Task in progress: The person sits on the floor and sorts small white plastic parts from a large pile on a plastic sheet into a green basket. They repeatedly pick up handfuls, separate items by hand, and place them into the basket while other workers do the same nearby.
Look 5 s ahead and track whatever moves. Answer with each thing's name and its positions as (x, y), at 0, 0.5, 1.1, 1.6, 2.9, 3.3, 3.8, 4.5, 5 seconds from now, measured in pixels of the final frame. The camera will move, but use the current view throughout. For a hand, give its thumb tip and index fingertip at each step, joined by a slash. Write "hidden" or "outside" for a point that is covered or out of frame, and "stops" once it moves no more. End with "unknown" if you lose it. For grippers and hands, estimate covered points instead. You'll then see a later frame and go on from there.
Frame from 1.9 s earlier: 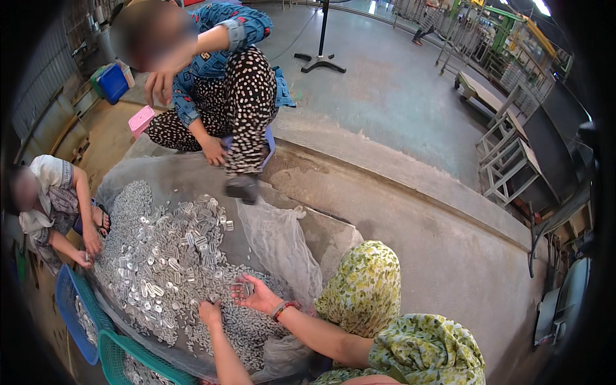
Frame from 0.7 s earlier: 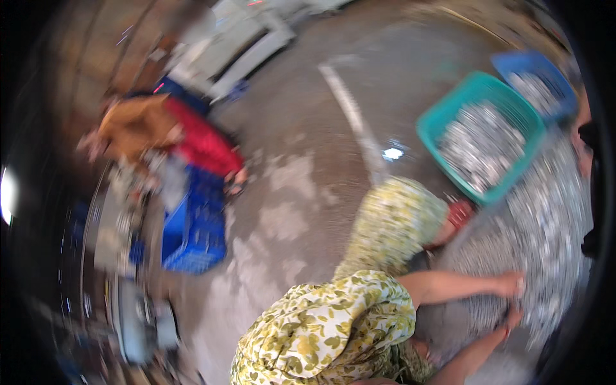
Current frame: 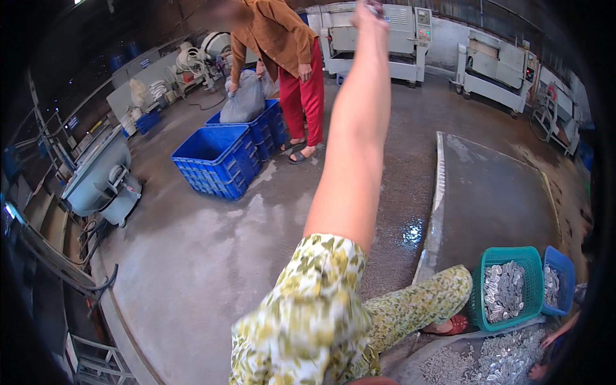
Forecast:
handful of silver metal parts: (375, 10) (417, 17) (524, 331) (499, 329) hidden hidden hidden hidden hidden
left hand: outside (397, 3)/(401, 4) (535, 316)/(527, 327) (506, 310)/(508, 325) (464, 358)/(471, 354) (463, 358)/(466, 357) outside/(450, 384) (449, 372)/(450, 374) (452, 373)/(450, 375)

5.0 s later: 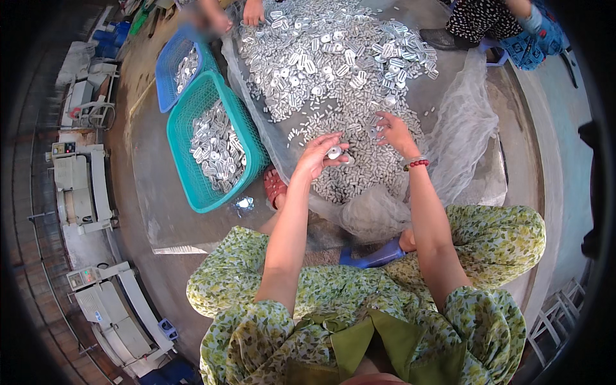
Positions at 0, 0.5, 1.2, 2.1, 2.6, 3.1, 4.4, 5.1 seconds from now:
handful of silver metal parts: (336, 153) (335, 155) (344, 158) (334, 142) (327, 129) (347, 120) hidden hidden
handful of silver metal parts: hidden hidden (395, 113) (401, 106) (413, 114) (388, 106) hidden hidden
left hand: (333, 139)/(338, 134) (339, 155)/(336, 149) (346, 161)/(339, 154) (331, 192)/(324, 188) (328, 122)/(335, 115) (351, 129)/(345, 123) (217, 146)/(231, 124) (368, 91)/(370, 67)
right hand: (382, 129)/(375, 116) (373, 134)/(378, 127) (398, 111)/(392, 103) (407, 94)/(390, 90) (409, 99)/(402, 95) (384, 111)/(391, 104) (364, 91)/(365, 71) (394, 96)/(407, 73)

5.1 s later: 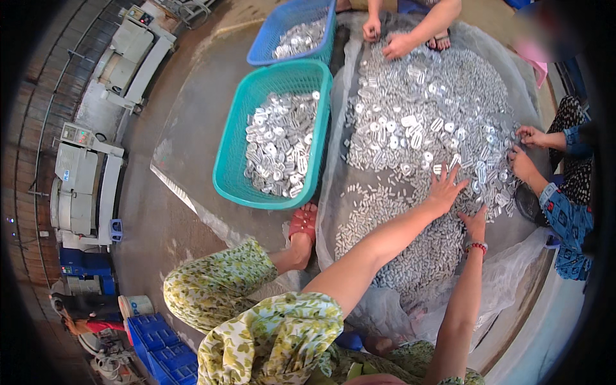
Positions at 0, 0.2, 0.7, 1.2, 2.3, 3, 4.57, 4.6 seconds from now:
handful of silver metal parts: (466, 200) (464, 207) (414, 222) (409, 232) (418, 236) (377, 236) hidden hidden
left hand: (446, 198)/(465, 181) (449, 197)/(465, 186) (411, 223)/(423, 213) (401, 219)/(402, 213) (404, 232)/(405, 227) (391, 224)/(390, 228) (378, 161)/(373, 153) (374, 158)/(368, 148)
right hand: (460, 215)/(483, 203) (456, 222)/(474, 203) (410, 234)/(422, 217) (427, 239)/(433, 224) (462, 240)/(443, 229) (404, 246)/(412, 239) (438, 247)/(440, 236) (437, 241)/(438, 231)

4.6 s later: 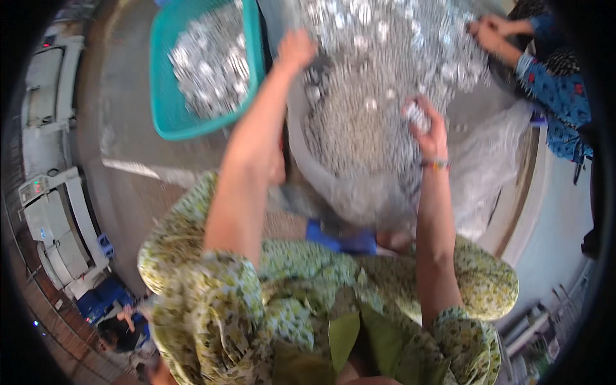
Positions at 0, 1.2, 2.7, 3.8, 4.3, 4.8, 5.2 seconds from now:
handful of silver metal parts: (417, 116) (442, 120) hidden hidden hidden hidden hidden
handful of silver metal parts: hidden hidden hidden (356, 75) (379, 60) (407, 54) (405, 52)
left hand: (318, 39)/(308, 32) (382, 98)/(375, 90) (318, 97)/(317, 86) (352, 61)/(363, 63) (390, 76)/(386, 62) (416, 63)/(415, 59) (412, 64)/(407, 54)
right hand: (421, 110)/(417, 100) (459, 110)/(443, 95) (403, 105)/(405, 94) (449, 104)/(442, 101) (409, 88)/(420, 87) (465, 102)/(459, 93) (439, 81)/(441, 77)

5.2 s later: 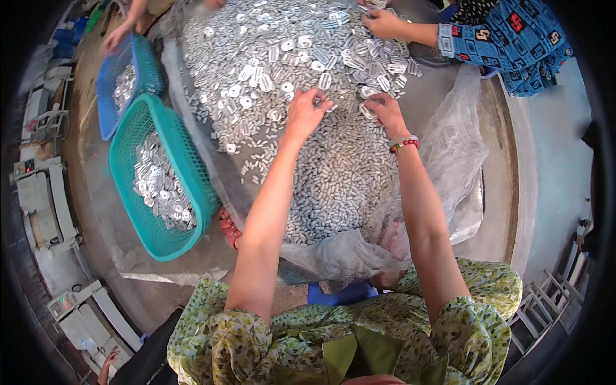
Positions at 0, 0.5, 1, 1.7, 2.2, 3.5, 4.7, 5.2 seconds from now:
handful of silver metal parts: (319, 101) (304, 174) (288, 186) hidden hidden hidden hidden hidden
handful of silver metal parts: hidden hidden hidden hidden hidden hidden (314, 131) (262, 138)
left hand: (330, 109)/(322, 102) (297, 163)/(301, 150) (265, 167)/(282, 156) (257, 150)/(261, 141) (240, 147)/(231, 136) (289, 134)/(275, 132) (317, 137)/(313, 125) (269, 127)/(272, 123)
right hand: (367, 107)/(369, 100) (357, 129)/(360, 120) (279, 199)/(271, 180) (310, 139)/(305, 123) (359, 121)/(363, 103) (363, 114)/(368, 112) (347, 136)/(340, 123) (333, 123)/(334, 123)

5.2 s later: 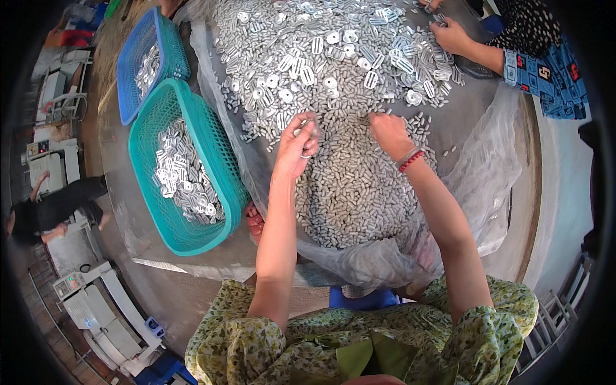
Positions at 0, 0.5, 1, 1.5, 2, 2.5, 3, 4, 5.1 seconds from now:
handful of silver metal parts: (304, 135) (314, 154) (322, 171) (325, 195) hidden hidden hidden hidden hidden
slotted silver metal parts: hidden (405, 143) (406, 166) (327, 193) hidden hidden hidden hidden hidden
left hand: (313, 124)/(315, 120) (339, 81)/(320, 79) (322, 153)/(329, 147) (297, 167)/(320, 154) (226, 194)/(233, 180) (322, 182)/(308, 166) (209, 167)/(202, 154) outside outside
right hand: (376, 125)/(375, 125) (405, 144)/(392, 143) (422, 146)/(415, 139) (325, 194)/(315, 159) (338, 193)/(328, 170) (387, 182)/(374, 167) (373, 237)/(355, 225) (418, 256)/(409, 243) (456, 237)/(447, 209)

